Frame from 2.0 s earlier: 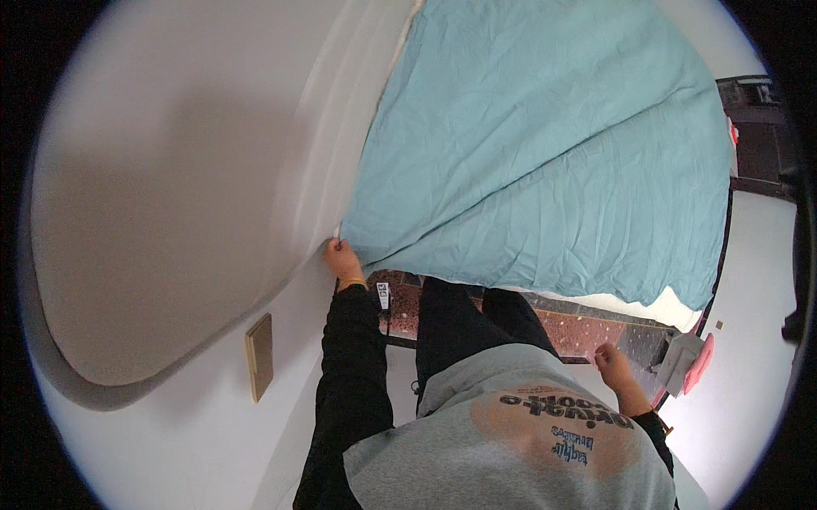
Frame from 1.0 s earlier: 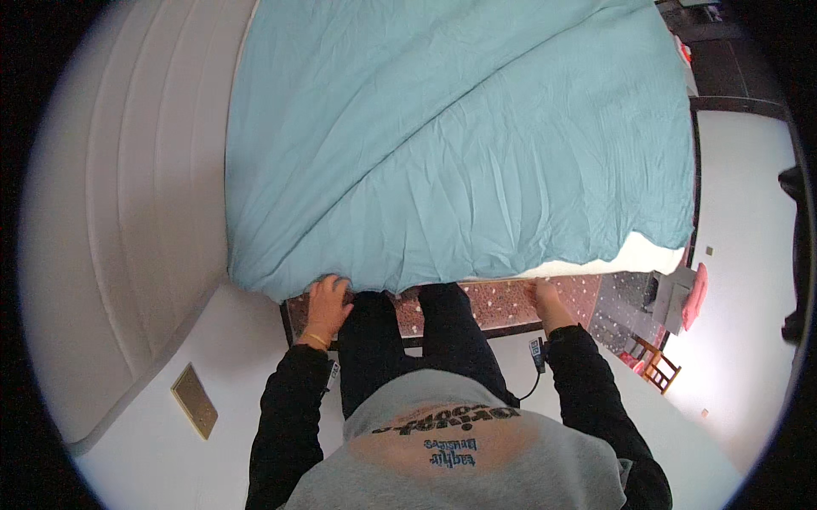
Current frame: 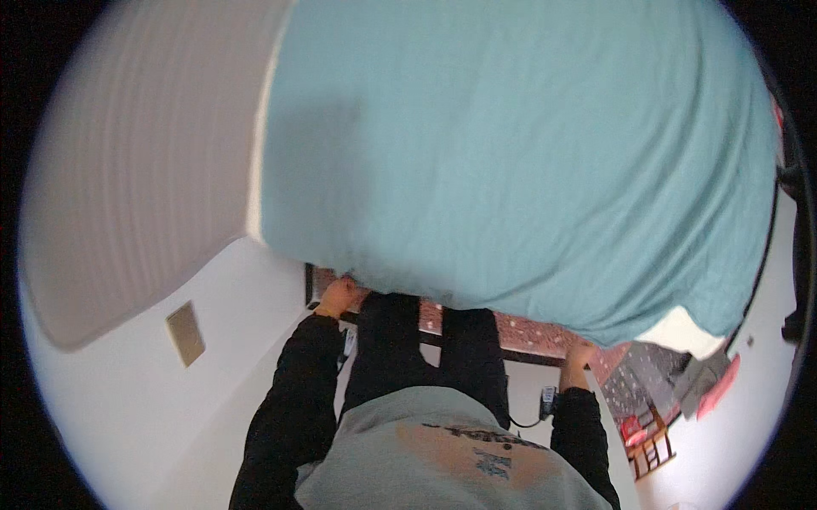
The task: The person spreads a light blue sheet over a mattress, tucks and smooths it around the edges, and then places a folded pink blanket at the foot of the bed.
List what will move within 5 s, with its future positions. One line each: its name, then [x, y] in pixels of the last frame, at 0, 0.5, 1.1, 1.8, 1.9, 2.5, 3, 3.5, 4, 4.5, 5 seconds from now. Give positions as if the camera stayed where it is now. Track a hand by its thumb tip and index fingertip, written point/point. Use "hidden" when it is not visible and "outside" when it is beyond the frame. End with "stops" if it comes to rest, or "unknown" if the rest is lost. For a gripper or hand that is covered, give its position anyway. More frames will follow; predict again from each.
light blue bed sheet: [504, 159] [478, 117] [501, 103] [474, 138] [465, 139] [474, 103] [448, 122] [512, 56] [470, 95] [516, 142] [587, 123]
left hand: [351, 287]/[349, 287] [288, 248]/[282, 242] [311, 261]/[307, 257] [288, 271]/[288, 273] [289, 272]/[287, 273] [295, 185]/[279, 166] [302, 203]/[280, 183] [300, 203]/[282, 188] [301, 206]/[280, 188] [276, 226]/[260, 215] [390, 281]/[384, 282]
right hand: [572, 336]/[579, 333] [526, 180]/[531, 167] [327, 91]/[322, 91] [295, 114]/[300, 107] [291, 138]/[291, 137] [315, 169]/[314, 170] [303, 6]/[300, 4] [306, 11]/outside [289, 131]/[286, 106] [432, 326]/[417, 307] [554, 402]/[553, 400]

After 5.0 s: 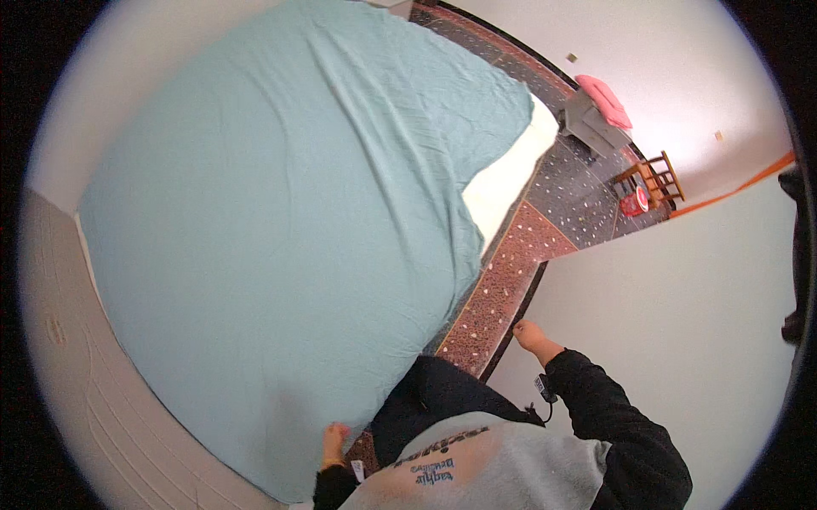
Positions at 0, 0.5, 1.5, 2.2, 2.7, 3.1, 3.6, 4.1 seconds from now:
light blue bed sheet: [287, 229] [287, 229] [397, 90] [473, 28] [457, 32] [476, 26] [450, 98] [418, 105]
left hand: [341, 427]/[341, 431] [355, 315]/[354, 321] [512, 132]/[503, 133] [562, 64]/[556, 67] [607, 73]/[596, 84] [621, 90]/[615, 102] [597, 144]/[597, 151] [567, 141]/[568, 144]
right hand: [510, 332]/[512, 330] [559, 300]/[558, 297] [629, 187]/[626, 190] [551, 64]/[548, 73] [477, 14]/[465, 21] outside [492, 30]/[485, 33] [486, 15]/[480, 16]

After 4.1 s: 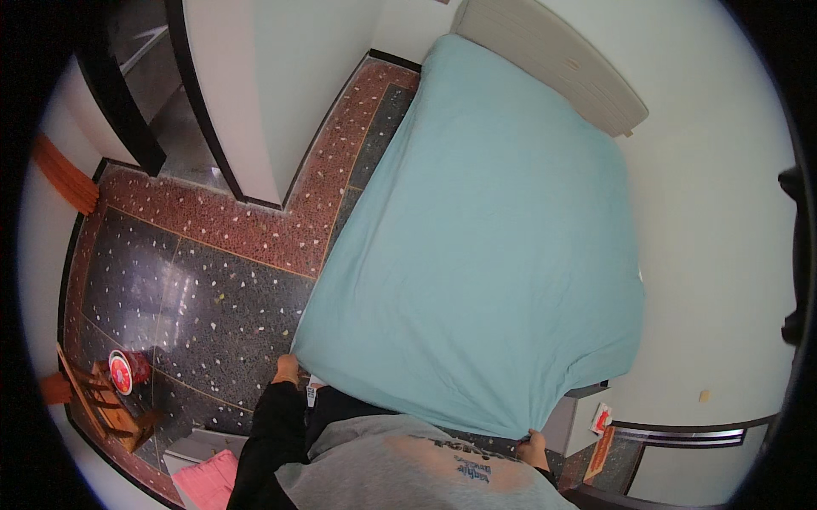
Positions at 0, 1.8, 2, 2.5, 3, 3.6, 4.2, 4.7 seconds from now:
light blue bed sheet: [498, 249] [502, 213] stops
left hand: [296, 364]/[291, 363] [434, 338]/[430, 340] [484, 334]/[477, 332] [550, 335]/[545, 336] [579, 421]/[577, 420] [622, 407]/[620, 406] [620, 394]/[618, 395] [628, 355]/[626, 356]
right hand: [531, 429]/[530, 428] [521, 485]/[518, 484] [520, 490]/[518, 489] outside outside outside [626, 440]/[624, 441] [648, 361]/[646, 362]

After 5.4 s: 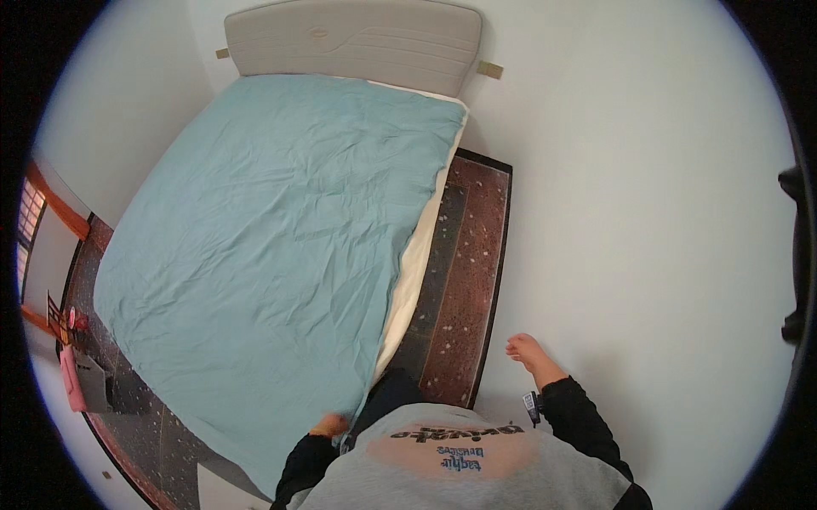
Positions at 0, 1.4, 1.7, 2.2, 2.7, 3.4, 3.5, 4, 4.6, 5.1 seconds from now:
light blue bed sheet: [274, 242] [274, 242] [274, 242] [333, 138] [352, 120] [355, 131] [360, 132] [370, 146] [373, 144] [360, 148]
left hand: [346, 423]/[342, 423] [395, 242]/[393, 246] [413, 172]/[409, 175] [439, 196]/[437, 207] [431, 177]/[428, 187] [464, 190]/[466, 202] [464, 188]/[467, 200] [461, 196]/[469, 203] [465, 196]/[472, 206] [460, 171]/[458, 176]
right hand: [508, 343]/[508, 345] [484, 135]/[483, 140] [462, 123]/[464, 131] [460, 111]/[460, 117] [482, 75]/[480, 82] [485, 112]/[487, 113] [486, 117]/[488, 118] [477, 123]/[480, 123] [444, 114]/[443, 108] [451, 114]/[448, 113]

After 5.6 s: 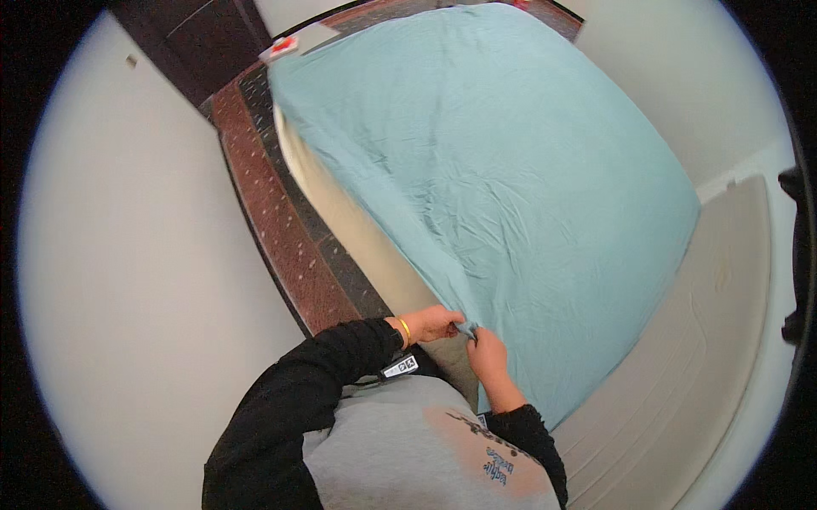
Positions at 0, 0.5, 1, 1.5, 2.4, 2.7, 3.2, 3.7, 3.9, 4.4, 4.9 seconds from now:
light blue bed sheet: [504, 191] [469, 161] [416, 101] [377, 79] [354, 64] [341, 55] [365, 78] [364, 76] [365, 75] [394, 85] [372, 70]
left hand: [463, 318]/[467, 316] [355, 192]/[364, 196] [314, 136]/[312, 141] [291, 111]/[300, 121] [272, 87]/[277, 91] [257, 64]/[262, 65] [241, 98]/[239, 101] [225, 117]/[227, 116] [226, 114]/[227, 115] [235, 138]/[234, 139] [237, 120]/[236, 125]
right hand: [469, 340]/[475, 338] [443, 360]/[451, 363] [375, 219]/[384, 214] [305, 150]/[310, 148] [300, 192]/[306, 199] [289, 197]/[294, 202] [283, 211]/[285, 217] [272, 228]/[273, 232] [277, 227]/[279, 232] [266, 263]/[263, 271] [265, 164]/[269, 171]

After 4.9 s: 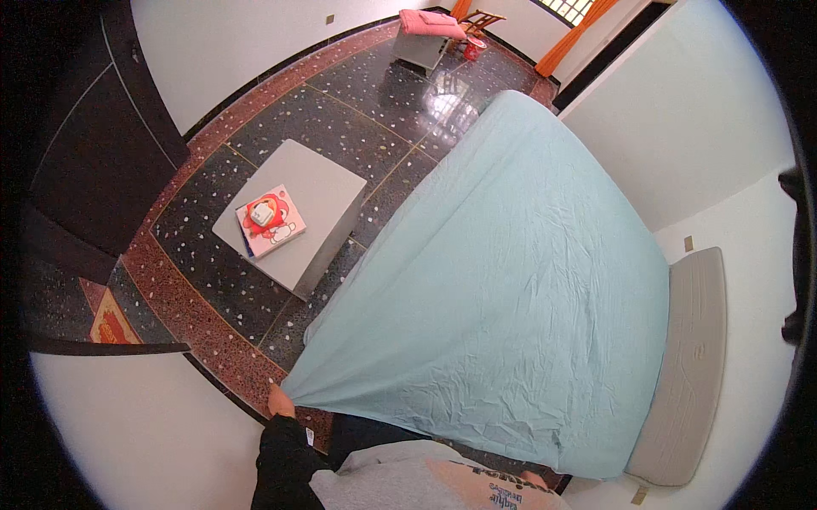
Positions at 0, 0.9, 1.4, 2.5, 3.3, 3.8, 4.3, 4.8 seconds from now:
light blue bed sheet: [517, 300] [495, 305] [495, 305] [495, 305] [495, 305] [495, 305] [601, 399] [587, 391]
left hand: [276, 386]/[276, 389] [327, 380]/[323, 370] [391, 410]/[393, 401] [445, 397]/[448, 389] [494, 420]/[489, 416] [582, 428]/[583, 424] [558, 484]/[554, 479] [572, 490]/[569, 486]
right hand: [513, 479]/[520, 480] [495, 489]/[494, 491] [472, 458]/[471, 456] [479, 480]/[477, 481] outside [588, 492]/[585, 491] [588, 481]/[585, 481] [589, 483]/[589, 482]

